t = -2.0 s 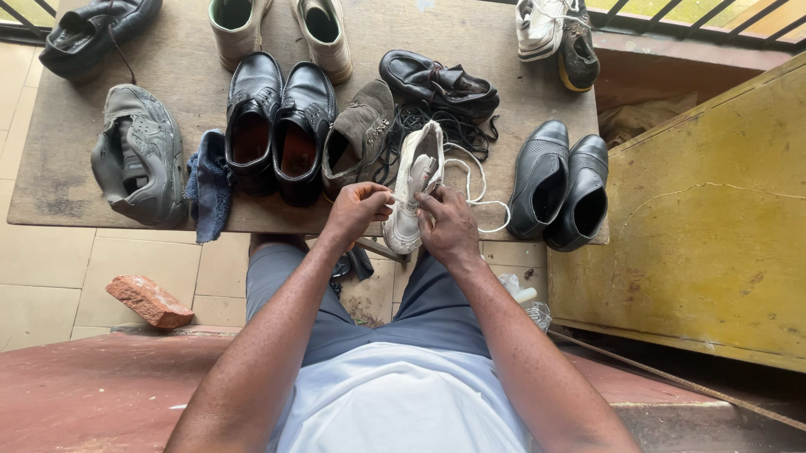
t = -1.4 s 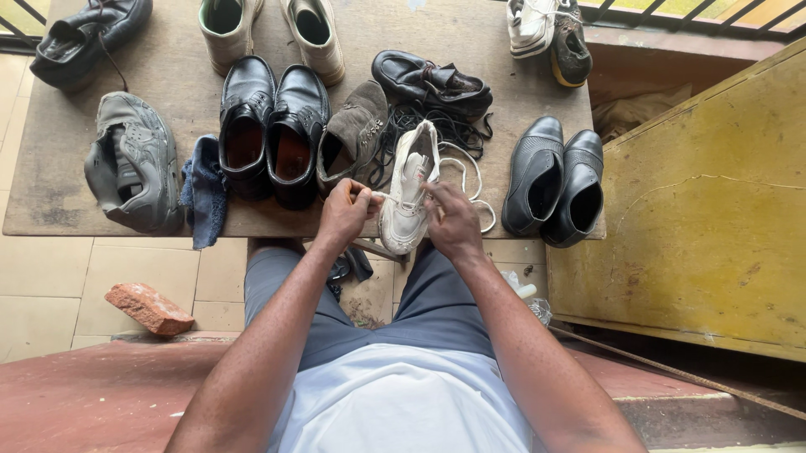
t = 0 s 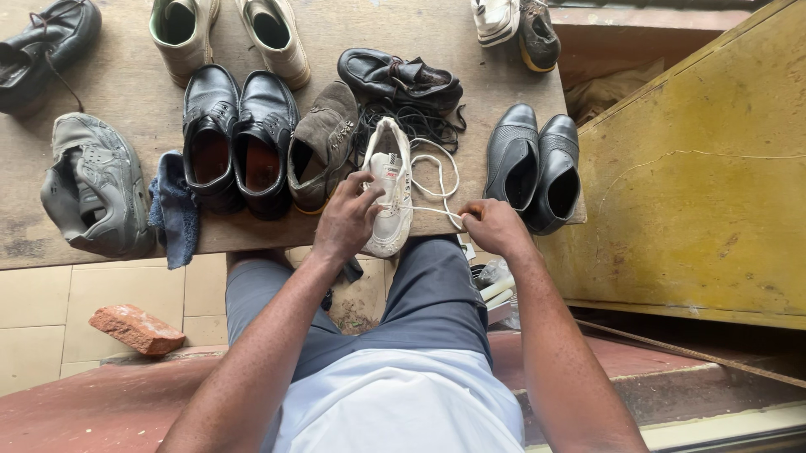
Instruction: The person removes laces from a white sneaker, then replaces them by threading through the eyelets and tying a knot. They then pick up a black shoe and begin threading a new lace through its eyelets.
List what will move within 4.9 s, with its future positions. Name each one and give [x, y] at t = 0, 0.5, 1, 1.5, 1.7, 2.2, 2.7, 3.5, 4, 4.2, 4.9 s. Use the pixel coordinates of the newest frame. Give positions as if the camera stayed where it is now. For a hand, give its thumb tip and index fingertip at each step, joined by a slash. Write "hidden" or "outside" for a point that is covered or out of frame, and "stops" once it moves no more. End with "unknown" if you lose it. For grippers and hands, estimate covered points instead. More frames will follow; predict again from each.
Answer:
white shoelace: [438, 191] [433, 181] [426, 191] [428, 189] [434, 194] [457, 197] [440, 202] [429, 148] [387, 118] [402, 110] [386, 107]
white sneaker: [495, 18] [495, 18] [495, 18] [495, 18] [495, 18] [495, 18] [495, 18] [495, 18] [495, 18] [495, 18] outside
left hand: [382, 207]/[378, 194] [377, 205]/[368, 208] [354, 202]/[344, 208] [400, 211]/[389, 191] [386, 210]/[383, 197] [425, 215]/[419, 186] [424, 195]/[421, 192] [400, 192]/[398, 189] [400, 148]/[399, 147] [417, 121]/[414, 121] [499, 12]/[483, 14]
right hand: [466, 218]/[460, 217] [428, 209]/[430, 201] [434, 207]/[436, 211] [446, 179]/[443, 192] [475, 167]/[474, 181] [518, 150]/[506, 155] [454, 204]/[453, 188] [447, 135]/[446, 142] [436, 114]/[442, 98] [455, 102]/[459, 94] [518, 2]/[539, 5]

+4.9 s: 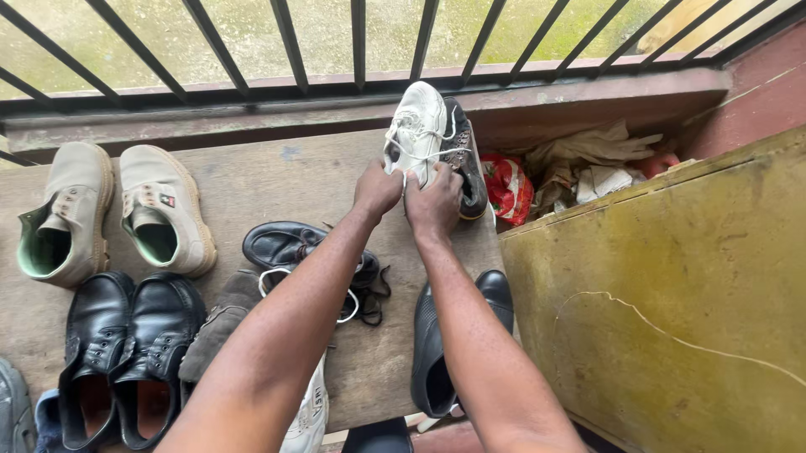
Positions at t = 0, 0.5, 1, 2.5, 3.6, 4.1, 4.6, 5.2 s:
white sneaker: [416, 132] [394, 127] [355, 238] outside outside outside outside outside
white shoelace: [418, 132] [408, 124] [362, 223] [337, 438] [318, 445] [319, 426] [322, 434] [359, 410]
left hand: [397, 172]/[384, 167] [398, 177]/[385, 175] [367, 290]/[353, 283] outside/[316, 421] [335, 445]/[324, 433] [320, 429]/[323, 428] [319, 430]/[318, 422] [319, 437]/[318, 426]
right hand: [410, 175]/[436, 169] [407, 171]/[414, 175] [372, 270]/[390, 247] outside/[370, 430] [320, 431]/[319, 417] [321, 430]/[322, 423] [340, 423]/[334, 398] [422, 358]/[425, 344]

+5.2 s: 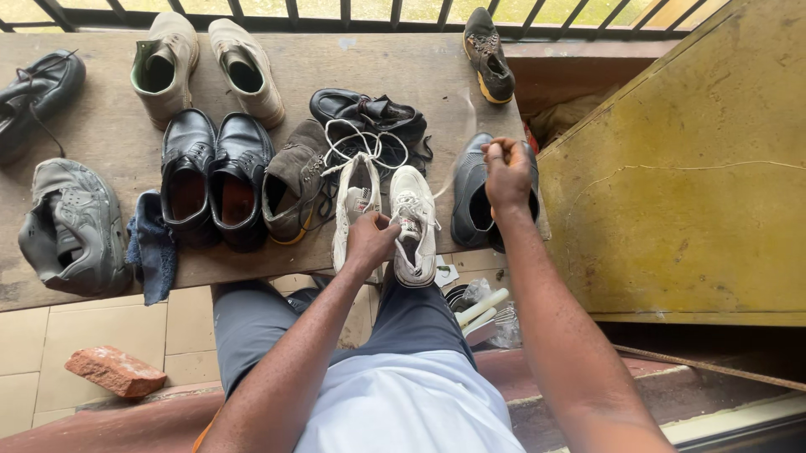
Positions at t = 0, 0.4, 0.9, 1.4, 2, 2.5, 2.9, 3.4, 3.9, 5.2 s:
white shoelace: [431, 201] [427, 185] [433, 191] [434, 187] [425, 188] [424, 195] [419, 198] [411, 200] [403, 203] [416, 199]
left hand: [395, 228]/[390, 229] [415, 211]/[406, 196] [423, 213]/[420, 212] [421, 207]/[417, 204] [396, 197]/[399, 186] [412, 211]/[415, 192] [407, 185]/[408, 195] [397, 183]/[393, 192] [333, 159]/[327, 176] [402, 206]/[391, 213]
right hand: [490, 145]/[490, 142] [423, 224]/[433, 213] [425, 223]/[428, 222] [427, 219]/[430, 217] [433, 215]/[433, 209] [432, 215]/[432, 216] [443, 210]/[437, 207] [440, 210]/[440, 208] [436, 214]/[438, 198] [440, 195]/[438, 173]

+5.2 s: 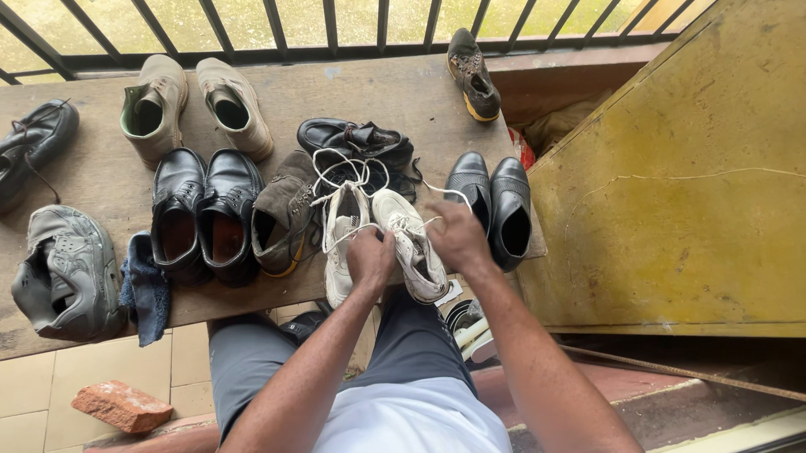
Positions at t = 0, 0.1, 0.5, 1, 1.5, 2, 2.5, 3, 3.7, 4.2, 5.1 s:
white sneaker: [409, 244] [407, 242] [409, 241] [409, 245] [405, 246] [403, 248] [403, 247] [406, 245] [413, 260] [406, 256] [407, 248]
white shoelace: [405, 226] [404, 225] [414, 224] [408, 231] [402, 238] [391, 247] [377, 250] [401, 231] [406, 239] [404, 236] [419, 230]
left hand: [393, 233]/[383, 241] [392, 247]/[379, 252] [405, 233]/[402, 230] [399, 240]/[391, 240] [392, 253]/[387, 251] [380, 249]/[372, 263] [374, 234]/[363, 252] [418, 251]/[389, 246] [400, 247]/[398, 250] [391, 248]/[390, 249] [388, 247]/[388, 250]
right hand: [429, 221]/[426, 199] [419, 236]/[422, 218] [425, 233]/[424, 229] [430, 238]/[429, 232] [429, 239]/[428, 235] [426, 240]/[424, 239] [427, 238]/[424, 234] [416, 232]/[411, 222] [416, 243]/[420, 238] [419, 241]/[423, 233] [454, 192]/[452, 191]

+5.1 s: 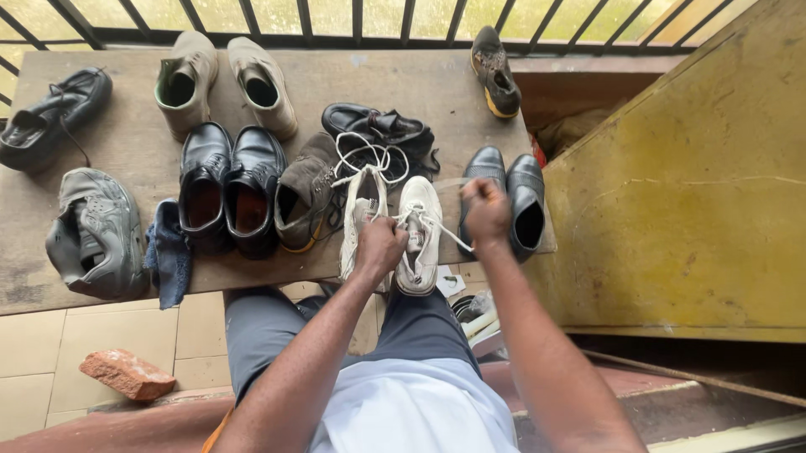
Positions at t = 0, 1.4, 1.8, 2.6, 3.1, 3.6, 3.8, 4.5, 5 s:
white shoelace: [431, 219] [433, 214] [438, 207] [411, 223] [401, 248] [405, 224] [402, 227] [416, 225] [423, 217]
left hand: [400, 234]/[400, 236] [408, 215]/[408, 199] [417, 214]/[410, 216] [406, 244]/[400, 245] [386, 210]/[383, 231] [405, 236]/[389, 227] [415, 240]/[404, 244] [414, 234]/[403, 237] [410, 236]/[402, 237]
right hand: [467, 183]/[465, 183] [432, 224]/[436, 223] [433, 225]/[433, 225] [432, 231]/[432, 233] [432, 232]/[433, 236] [422, 233]/[430, 214] [412, 236]/[408, 223] [424, 226]/[421, 218] [446, 203]/[445, 203]

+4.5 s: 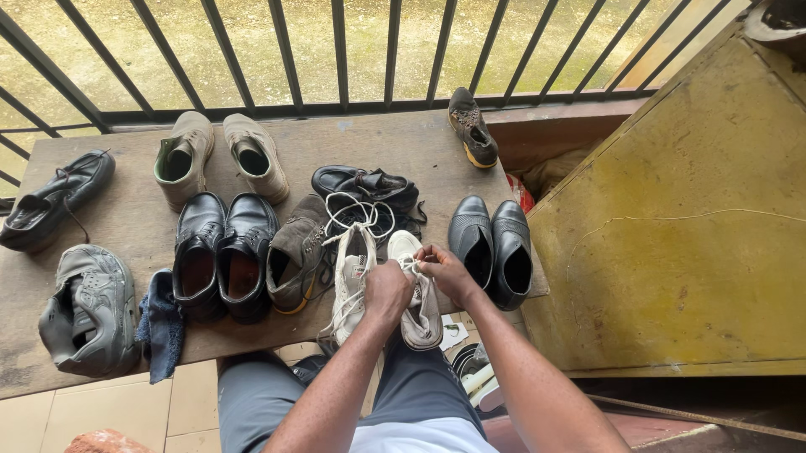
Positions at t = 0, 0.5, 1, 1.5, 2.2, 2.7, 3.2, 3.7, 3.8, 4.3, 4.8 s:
white shoelace: [409, 264] [415, 257] [408, 264] [404, 261] [445, 252] [421, 249] [324, 282] [368, 276] [375, 270] [339, 278] [366, 240]
left hand: [408, 273]/[398, 277] [404, 275]/[397, 277] [405, 272]/[397, 276] [404, 271]/[396, 275] [403, 272]/[393, 276] [390, 270]/[389, 271] [324, 200]/[332, 207] [341, 213]/[347, 205] [359, 218]/[365, 211] [392, 276]/[389, 266] [353, 205]/[361, 214]
right hand: [417, 265]/[415, 258] [436, 241]/[436, 242] [414, 254]/[416, 258] [409, 265]/[400, 241] [492, 195]/[494, 195] [417, 274]/[424, 275] [424, 269]/[430, 277] [415, 270]/[419, 270] [415, 271]/[417, 270] [419, 266]/[420, 265] [425, 264]/[425, 266]

